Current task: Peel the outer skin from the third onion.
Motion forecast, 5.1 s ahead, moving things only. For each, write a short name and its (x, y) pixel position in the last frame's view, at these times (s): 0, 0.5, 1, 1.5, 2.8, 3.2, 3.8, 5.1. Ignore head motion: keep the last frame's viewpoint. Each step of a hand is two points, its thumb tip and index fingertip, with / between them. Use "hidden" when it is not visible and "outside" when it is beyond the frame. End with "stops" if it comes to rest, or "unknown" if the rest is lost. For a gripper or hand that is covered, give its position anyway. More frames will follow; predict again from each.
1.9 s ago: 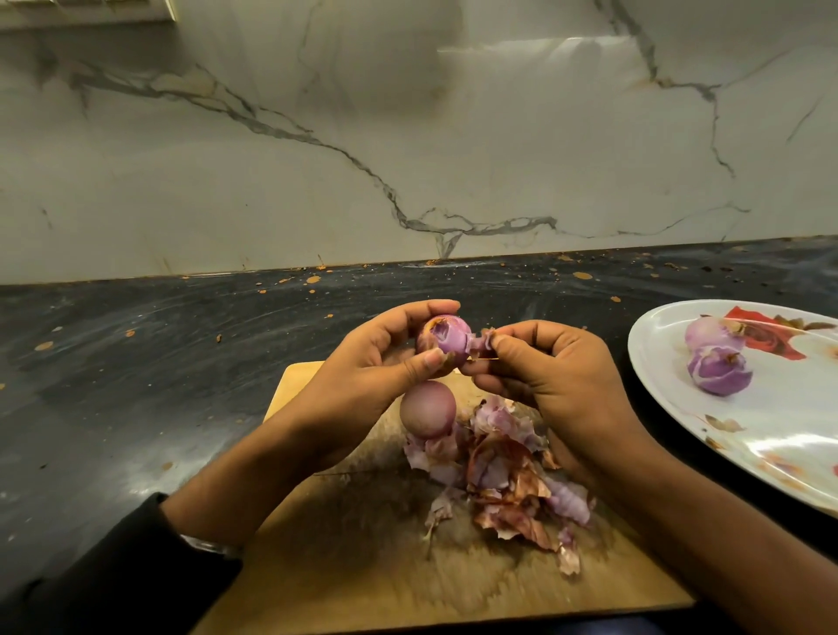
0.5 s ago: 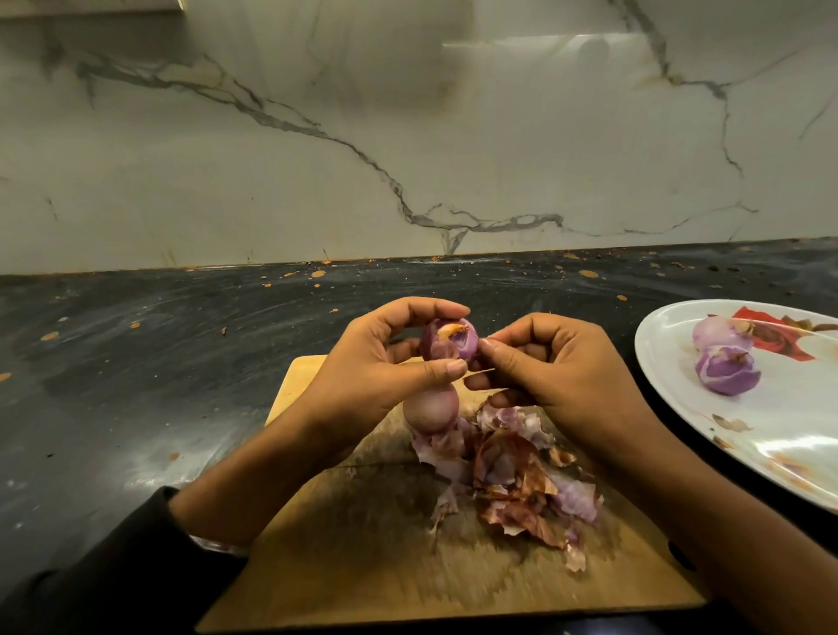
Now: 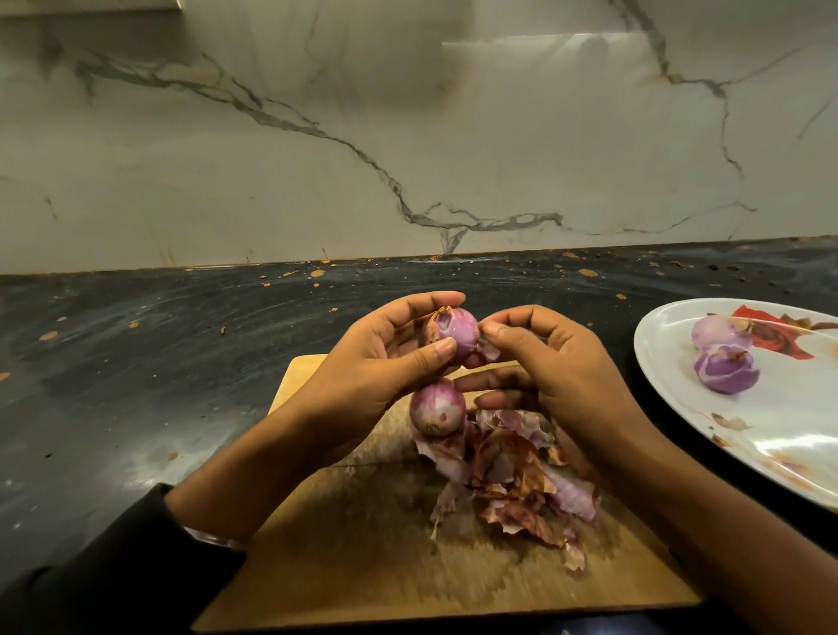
small purple onion: (453, 334) (450, 329) (450, 330) (452, 337) (466, 343) stops
left hand: (450, 354)/(459, 304) (437, 342)/(451, 301) (437, 335)/(452, 299) (449, 345)/(458, 306) (456, 350)/(470, 313) (454, 348)/(477, 313) stops
right hand: (481, 334)/(477, 334) (491, 361)/(490, 346) (477, 343)/(476, 319) (482, 341)/(473, 336) (491, 330)/(488, 329) (492, 331)/(481, 324) (487, 335)/(478, 329) (494, 329)/(489, 330)

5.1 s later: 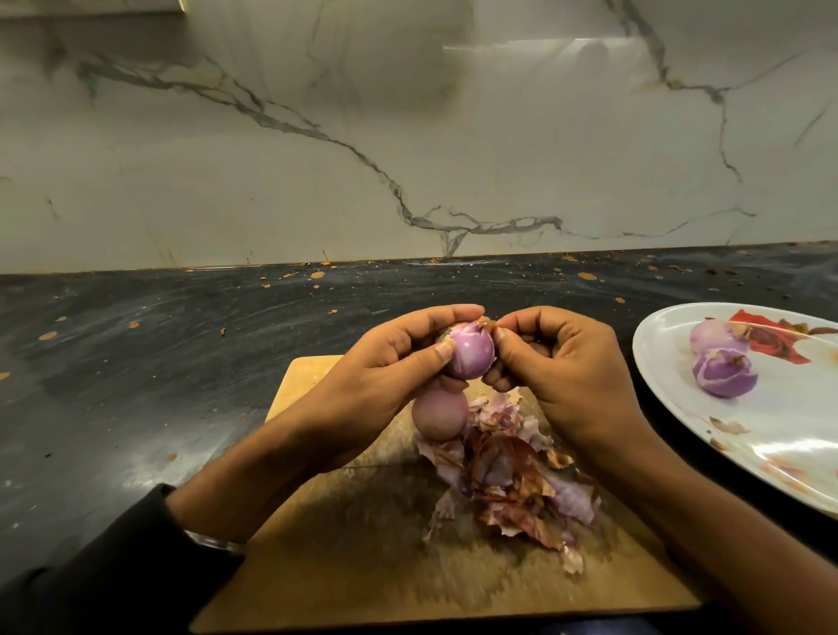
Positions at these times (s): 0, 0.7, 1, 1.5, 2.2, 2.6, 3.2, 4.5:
small purple onion: (467, 351) (458, 345) (459, 342) (444, 341) (445, 352) (447, 344) (451, 347) (447, 342)
left hand: (451, 346)/(479, 314) (456, 363)/(467, 313) (451, 357)/(465, 312) (452, 361)/(459, 313) (471, 393)/(457, 330) (456, 363)/(462, 318) (457, 370)/(465, 319) (438, 336)/(462, 309)
right hand: (494, 332)/(488, 333) (494, 329)/(485, 331) (504, 325)/(494, 332) (504, 346)/(488, 342) (471, 349)/(471, 360) (485, 341)/(482, 349) (484, 336)/(473, 344) (481, 342)/(466, 334)

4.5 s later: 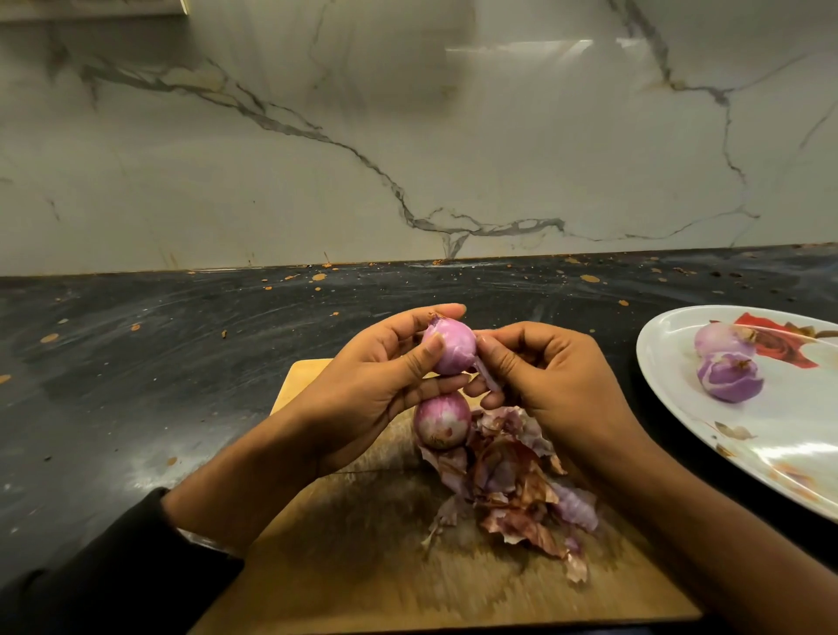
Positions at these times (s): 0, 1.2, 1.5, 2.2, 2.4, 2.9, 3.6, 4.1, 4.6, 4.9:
left hand: (440, 340)/(464, 313) (447, 356)/(447, 320) (439, 346)/(447, 319) (425, 330)/(452, 313) (423, 326)/(451, 306) (444, 347)/(451, 315) (456, 355)/(461, 318) (456, 357)/(465, 318) (450, 353)/(459, 315) (449, 354)/(461, 315)

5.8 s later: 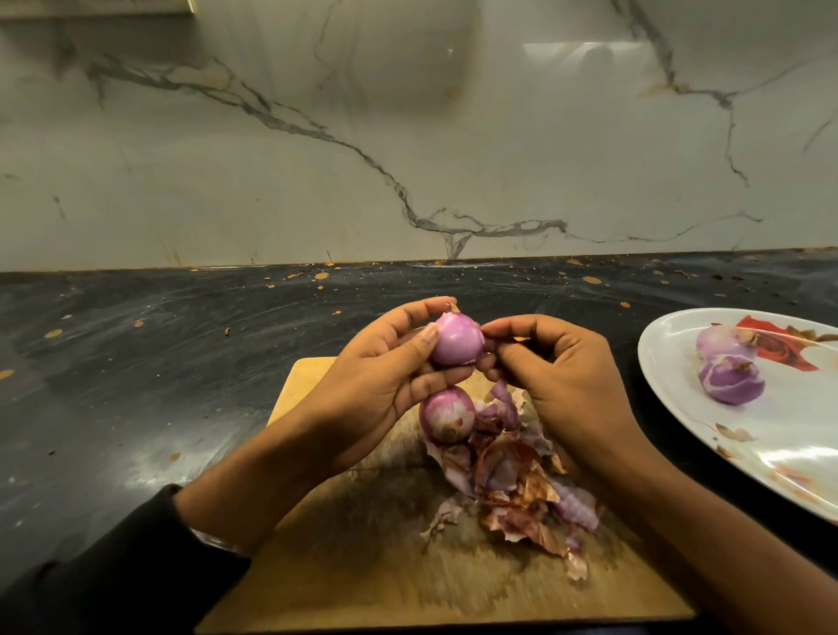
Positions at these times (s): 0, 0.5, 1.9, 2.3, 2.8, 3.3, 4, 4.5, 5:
left hand: (431, 331)/(455, 308) (447, 344)/(463, 306) (444, 340)/(459, 312) (448, 339)/(471, 312) (438, 321)/(478, 313) (444, 336)/(451, 317) (460, 375)/(446, 323) (470, 381)/(449, 326) (447, 338)/(463, 313)
right hand: (502, 347)/(481, 333) (492, 337)/(478, 329) (488, 338)/(479, 315) (481, 343)/(475, 316) (487, 339)/(485, 330) (469, 347)/(474, 328) (478, 344)/(469, 327) (481, 342)/(476, 340) (490, 336)/(487, 336)

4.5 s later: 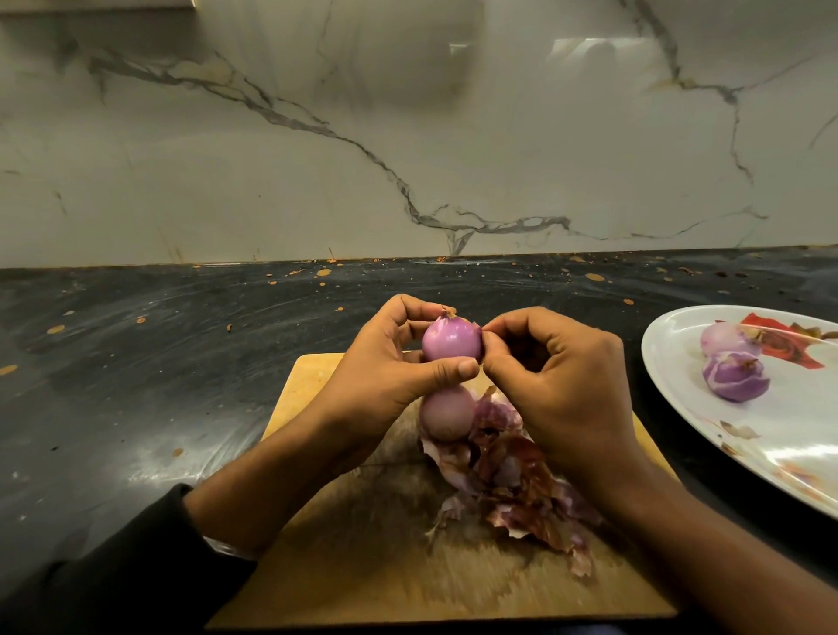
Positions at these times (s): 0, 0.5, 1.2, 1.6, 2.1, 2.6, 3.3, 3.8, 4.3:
left hand: (474, 377)/(453, 322) (451, 333)/(467, 309) (442, 327)/(463, 307) (433, 325)/(456, 307) (459, 345)/(464, 309) (473, 373)/(463, 322) (479, 389)/(464, 330) stops
right hand: (485, 338)/(480, 336) (494, 332)/(491, 332) (513, 326)/(524, 332) (493, 344)/(483, 371) (486, 331)/(479, 316) (487, 335)/(480, 326) (484, 339)/(480, 339) stops

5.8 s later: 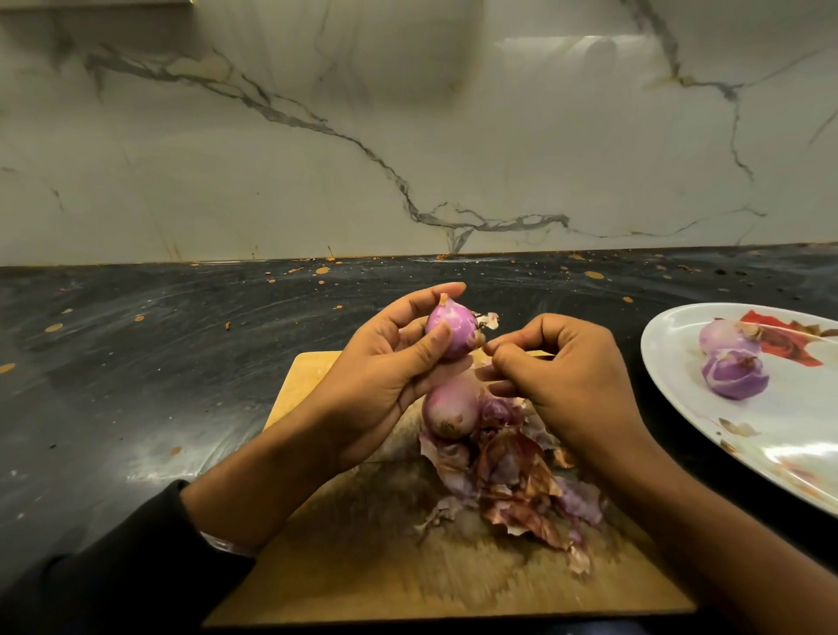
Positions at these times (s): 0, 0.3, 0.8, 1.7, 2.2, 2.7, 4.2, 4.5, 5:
left hand: (448, 333)/(462, 294) (434, 319)/(453, 294) (437, 315)/(466, 298) (433, 308)/(456, 302) (439, 323)/(461, 307) (447, 332)/(464, 308) (446, 332)/(463, 304) (450, 338)/(463, 307) (455, 347)/(462, 314)
right hand: (494, 351)/(494, 356) (490, 345)/(496, 330) (487, 336)/(483, 328) (466, 344)/(472, 301) (473, 348)/(473, 319) (486, 350)/(481, 343) (496, 343)/(489, 329) (489, 331)/(481, 319) (494, 332)/(481, 339)

